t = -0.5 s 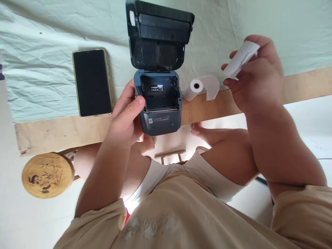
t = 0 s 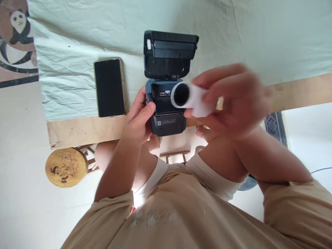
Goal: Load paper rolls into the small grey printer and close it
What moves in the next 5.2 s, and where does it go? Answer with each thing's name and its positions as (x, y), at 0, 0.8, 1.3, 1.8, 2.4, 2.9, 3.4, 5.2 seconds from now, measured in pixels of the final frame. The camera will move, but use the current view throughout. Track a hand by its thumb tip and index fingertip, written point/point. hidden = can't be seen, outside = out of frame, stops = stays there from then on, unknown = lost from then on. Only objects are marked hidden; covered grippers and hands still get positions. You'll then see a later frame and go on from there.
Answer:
thin paper roll with wide black core: (217, 81) (163, 109) (169, 110) (169, 110) (170, 127) (170, 129) (169, 127) (254, 46)
left hand: (150, 99)/(159, 89) (153, 109)/(155, 88) (169, 122)/(145, 76) (172, 124)/(151, 78) (153, 122)/(155, 91) (154, 113)/(158, 87) (141, 96)/(158, 85) (147, 98)/(162, 89)

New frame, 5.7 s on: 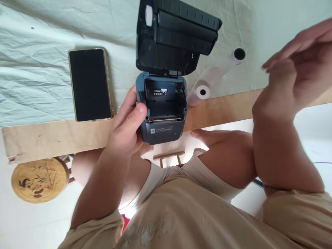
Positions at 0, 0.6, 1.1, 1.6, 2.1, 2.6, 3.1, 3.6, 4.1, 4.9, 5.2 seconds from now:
thicker paper roll with narrow core: (200, 94) (205, 94) (202, 103) (209, 104) (212, 97) (168, 100) (168, 102) (164, 116) (163, 117) (167, 132) (168, 136)
left hand: (133, 102)/(156, 81) (139, 100)/(158, 89) (135, 101)/(155, 88) (136, 100)/(157, 88) (136, 99)/(157, 90) (137, 104)/(158, 92) (141, 102)/(159, 92) (148, 92)/(147, 57) (157, 134)/(146, 78) (165, 131)/(143, 79) (144, 135)/(138, 78)
right hand: (275, 62)/(266, 55) (203, 103)/(203, 75) (208, 96)/(200, 83) (207, 96)/(198, 90) (209, 97)/(202, 81) (179, 96)/(168, 90) (182, 101)/(172, 102) (171, 128)/(173, 130) (172, 119)/(170, 111) (181, 118)/(178, 107) (181, 114)/(176, 76)

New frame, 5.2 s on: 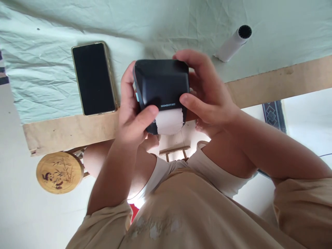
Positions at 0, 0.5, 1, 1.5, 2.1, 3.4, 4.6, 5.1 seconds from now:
thin paper roll with wide black core: (234, 44) (234, 44) (234, 44) (234, 44) (234, 44) (234, 44) (234, 44) (245, 36)
thicker paper roll with narrow core: (169, 121) (169, 121) (170, 122) (169, 121) (168, 119) (233, 43) (207, 67) (207, 67)
left hand: (146, 121)/(137, 65) (145, 105)/(146, 69) (126, 91)/(146, 68) (128, 86)/(144, 67) (129, 81)/(141, 62) (128, 83)/(147, 68) (131, 81)/(152, 67) (131, 83)/(152, 67)
right hand: (182, 98)/(175, 59) (178, 104)/(173, 59) (189, 91)/(175, 58) (190, 92)/(174, 56) (179, 112)/(174, 54) (225, 56)/(220, 18) (242, 57)/outside (241, 46)/(251, 11)

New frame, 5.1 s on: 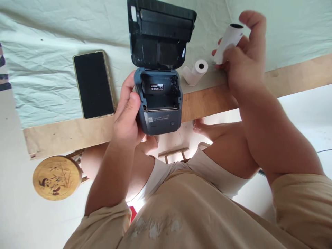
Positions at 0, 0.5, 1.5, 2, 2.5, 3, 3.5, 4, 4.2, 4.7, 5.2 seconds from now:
small grey printer: (158, 95) (158, 95) (156, 94) (159, 95) (158, 99) (157, 99) (158, 100) (159, 101) (160, 102) stops
thin paper roll with wide black core: (228, 44) (212, 59) (155, 99) (162, 103) (165, 125) (165, 123) (165, 123) stops
left hand: (127, 88)/(147, 73) (127, 91)/(143, 73) (154, 116)/(139, 73) (159, 119)/(144, 73) (146, 132)/(139, 77) (150, 110)/(148, 83) (150, 110)/(149, 82) (151, 114)/(148, 83) (152, 114)/(149, 86) (150, 114)/(148, 87) (133, 106)/(151, 83)
right hand: (228, 52)/(234, 22) (197, 83)/(202, 37) (159, 119)/(166, 113) (190, 78)/(183, 52) (173, 115)/(169, 74) (169, 110)/(168, 68) (170, 111)/(168, 68) (171, 113)/(168, 70) (171, 113)/(168, 71) (172, 116)/(169, 74) (172, 116)/(169, 72)

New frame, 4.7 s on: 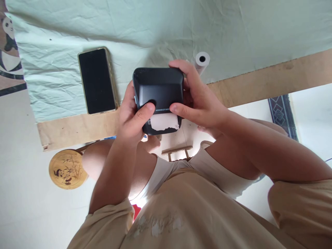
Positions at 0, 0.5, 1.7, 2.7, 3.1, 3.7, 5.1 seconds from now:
thin paper roll with wide black core: (164, 122) (163, 122) (162, 116) (165, 98) (293, 11) (241, 47) (237, 53)
thicker paper roll with narrow core: (201, 62) (201, 62) (201, 62) (201, 62) (201, 62) (201, 62) (161, 81)
left hand: (148, 109)/(147, 82) (130, 101)/(150, 78) (123, 80)/(153, 80) (140, 93)/(156, 80) (139, 93)/(155, 79) (136, 91)/(155, 80) (133, 89)/(146, 75)
right hand: (170, 111)/(168, 68) (170, 111)/(168, 66) (168, 112)/(171, 56) (168, 98)/(164, 86) (283, 15)/(245, 14) (230, 61)/(247, 27) (162, 84)/(146, 69)

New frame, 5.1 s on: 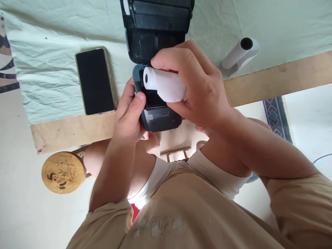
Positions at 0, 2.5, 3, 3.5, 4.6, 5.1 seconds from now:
thicker paper roll with narrow core: (163, 82) (165, 118) (163, 120) (164, 120) (164, 121) (157, 98)
left hand: (134, 90)/(147, 77) (160, 120)/(139, 68) (143, 105)/(139, 70) (125, 89)/(146, 77) (124, 83)/(149, 75) (142, 96)/(149, 78)
right hand: (164, 85)/(148, 70) (176, 99)/(170, 79) (170, 106)/(166, 65) (180, 92)/(167, 63) (174, 115)/(170, 55) (185, 55)/(192, 62)

